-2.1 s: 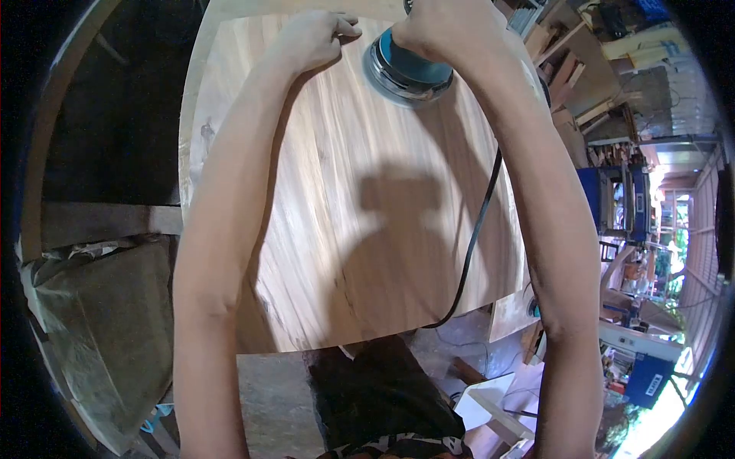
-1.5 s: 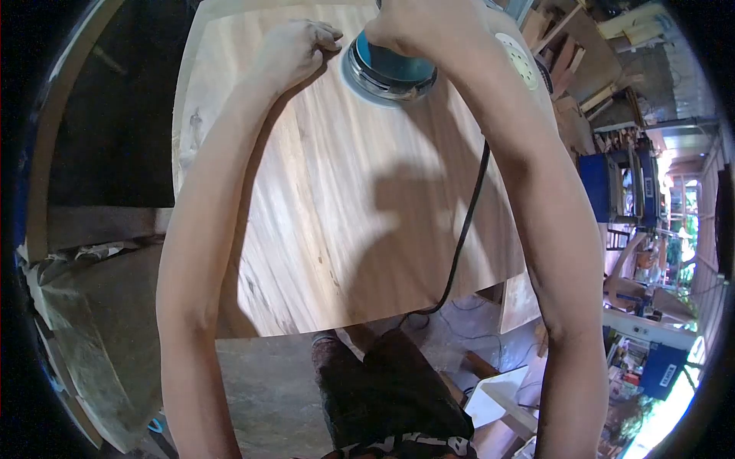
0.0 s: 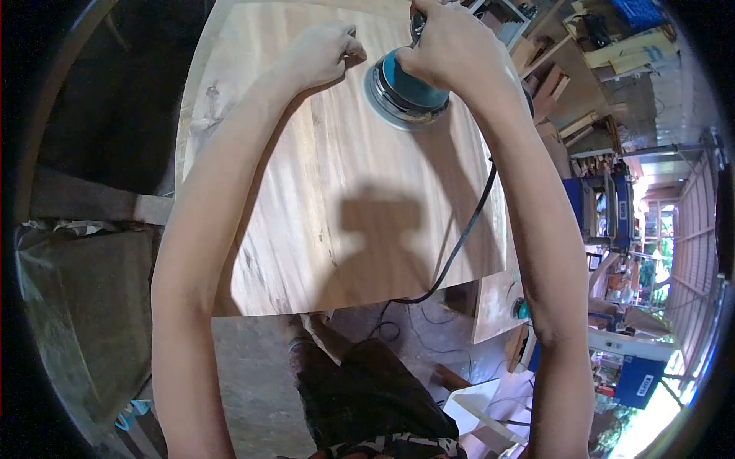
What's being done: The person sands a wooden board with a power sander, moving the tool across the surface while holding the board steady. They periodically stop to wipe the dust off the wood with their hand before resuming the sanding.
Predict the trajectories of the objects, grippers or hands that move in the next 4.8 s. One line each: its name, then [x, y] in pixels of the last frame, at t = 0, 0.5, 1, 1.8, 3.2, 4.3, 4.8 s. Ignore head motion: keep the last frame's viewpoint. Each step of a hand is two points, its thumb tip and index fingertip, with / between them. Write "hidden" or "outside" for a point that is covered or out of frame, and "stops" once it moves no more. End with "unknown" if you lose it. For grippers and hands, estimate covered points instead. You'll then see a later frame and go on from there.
teal and black corded orbital sander: [409, 83] [417, 112] [401, 63] [390, 27] [420, 144] [478, 282] [470, 257]
left hand: [344, 56]/[357, 55] [336, 85]/[352, 81] [326, 45]/[340, 30] [331, 34]/[337, 25] [345, 64]/[360, 38] [361, 238]/[406, 209] [358, 203]/[395, 177]
right hand: [419, 46]/[424, 29] [423, 77]/[425, 45] [401, 28]/outside outside [434, 110]/[442, 76] [479, 275]/[486, 261] [484, 239]/[486, 219]

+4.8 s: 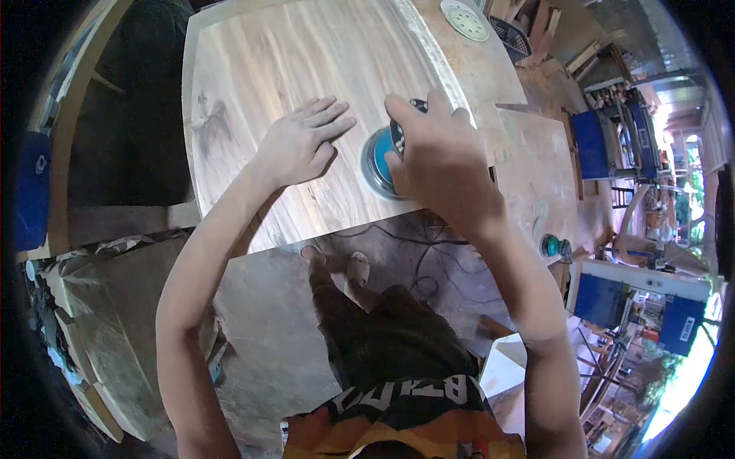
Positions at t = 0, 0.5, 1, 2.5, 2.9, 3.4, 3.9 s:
teal and black corded orbital sander: [397, 156] [405, 138] [396, 116] [381, 99] [387, 99] [364, 95] [355, 79]
left hand: [324, 145]/[350, 119] [331, 150]/[327, 138] [340, 156]/[338, 139] [356, 168]/[327, 118] [337, 145]/[342, 123] [305, 99]/[318, 87] [295, 96]/[302, 97]
right hand: [409, 140]/[400, 121] [409, 121]/[402, 71] [405, 101]/[402, 49] [376, 67]/[375, 31] [395, 69]/[395, 39] [365, 70]/[367, 38] [355, 52]/[348, 26]

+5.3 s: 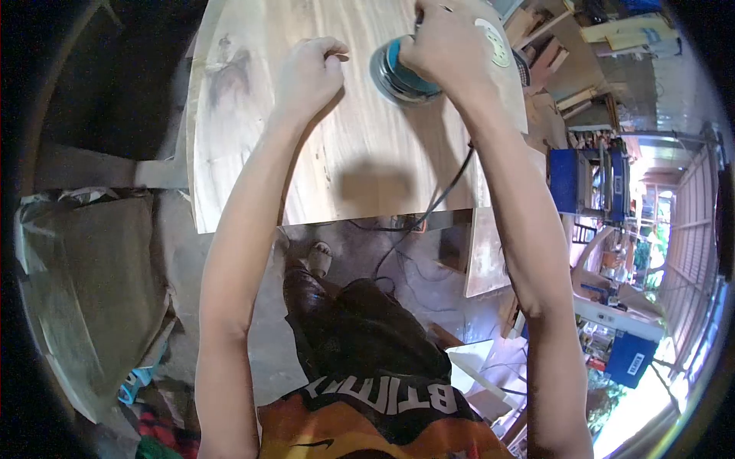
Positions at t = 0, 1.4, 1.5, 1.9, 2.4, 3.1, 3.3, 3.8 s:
teal and black corded orbital sander: [405, 68] [408, 100] [410, 111] [424, 114] [422, 118] [436, 150] [456, 146] [426, 96]
left hand: [329, 55]/[341, 50] [348, 80]/[372, 70] [337, 78]/[364, 65] [335, 105]/[365, 86] [342, 85]/[378, 79] [356, 122]/[386, 127] [358, 115]/[385, 118] [356, 94]/[375, 93]
right hand: [422, 36]/[429, 10] [426, 81]/[432, 52] [430, 97]/[435, 67] [442, 105]/[445, 79] [441, 108]/[448, 78] [440, 149]/[475, 136] [455, 149]/[490, 136] [445, 95]/[468, 76]

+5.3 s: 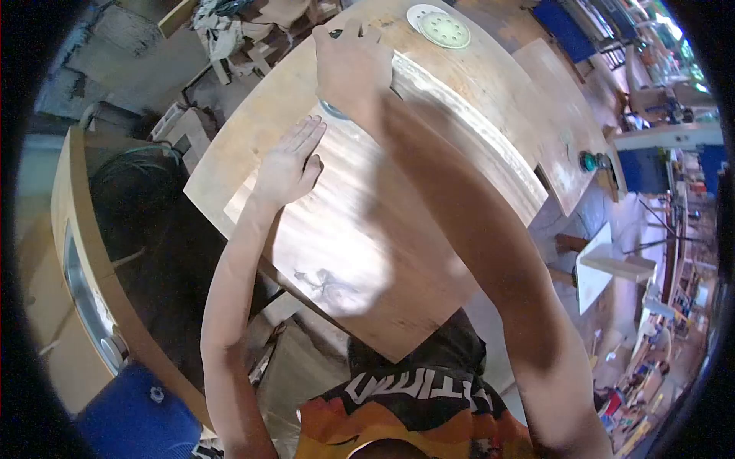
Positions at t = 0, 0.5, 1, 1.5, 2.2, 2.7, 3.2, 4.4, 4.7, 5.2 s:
teal and black corded orbital sander: [341, 92] [318, 101] [390, 92] [495, 163] [531, 210] [531, 205] [506, 182] [466, 146] [451, 140] [437, 127]
left hand: [312, 157]/[321, 126] [302, 157]/[306, 132] [349, 127]/[355, 95] [416, 171]/[437, 148] [470, 227]/[487, 206] [475, 227]/[489, 201] [457, 222]/[468, 190] [415, 175]/[417, 149] [410, 169]/[406, 138] [405, 164]/[397, 132]
right hand: [332, 66]/[329, 40] [312, 74]/[315, 44] [388, 69]/[396, 33] [505, 143]/[519, 130] [538, 198]/[559, 185] [540, 199]/[563, 186] [515, 176]/[537, 158] [474, 132]/[495, 110] [458, 122]/[480, 97] [442, 103]/[462, 84]

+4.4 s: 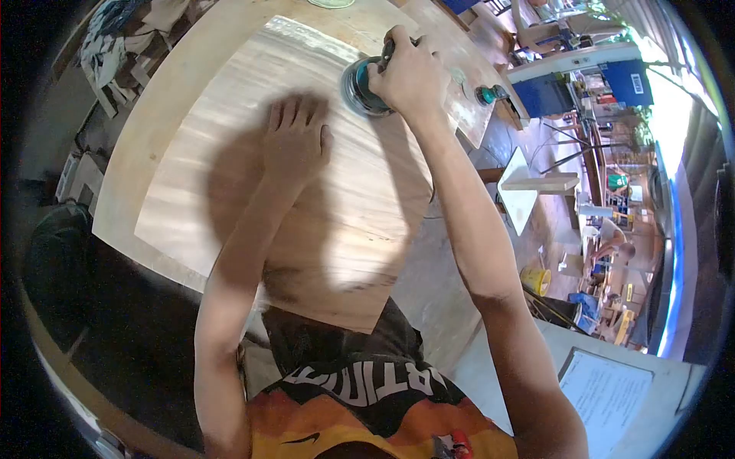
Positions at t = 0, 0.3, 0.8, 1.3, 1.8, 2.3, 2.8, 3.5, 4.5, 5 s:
teal and black corded orbital sander: [371, 84] [354, 81] [337, 72] [318, 61] [300, 58] [271, 46] [230, 41] [404, 104] [400, 104] [372, 88]
left hand: [323, 128]/[320, 101] [317, 123]/[306, 93] [310, 118]/[296, 88] [310, 118]/[293, 89] [318, 141]/[304, 109] [322, 142]/[311, 112] [298, 122]/[275, 93] [314, 122]/[325, 97] [338, 136]/[346, 106] [326, 126]/[323, 94]
right hand: [377, 67]/[394, 43] [358, 62]/[377, 34] [339, 47]/[357, 26] [318, 39]/[341, 12] [298, 34]/[317, 5] [264, 21]/outside [226, 13]/outside [409, 92]/[421, 62] [410, 81]/[418, 60] [382, 69]/[388, 42]

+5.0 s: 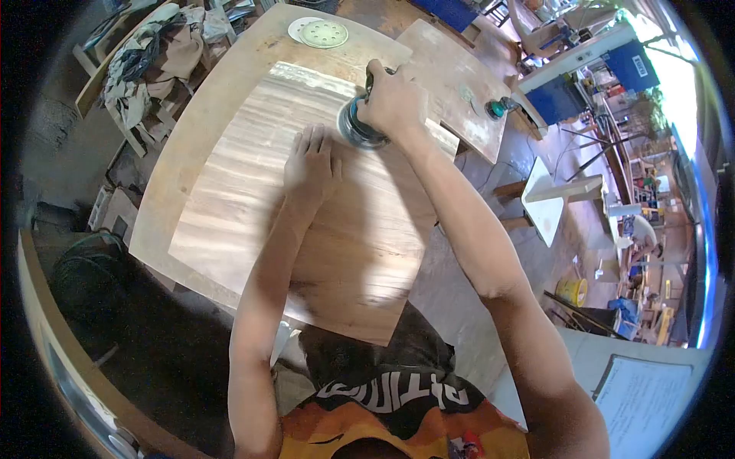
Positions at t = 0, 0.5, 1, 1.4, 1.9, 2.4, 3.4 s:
teal and black corded orbital sander: [364, 117] [342, 112] [323, 101] [301, 90] [357, 112] [339, 103] [253, 91]
left hand: [332, 156]/[326, 128] [324, 148]/[301, 127] [332, 163]/[331, 147] [334, 166]/[330, 149] [325, 153]/[322, 128] [314, 148]/[313, 130] [331, 173]/[333, 156]
right hand: [369, 99]/[372, 74] [348, 93]/[351, 67] [321, 84]/[332, 58] [299, 72]/[299, 44] [364, 91]/[364, 70] [346, 83]/[346, 60] [250, 69]/[253, 46]

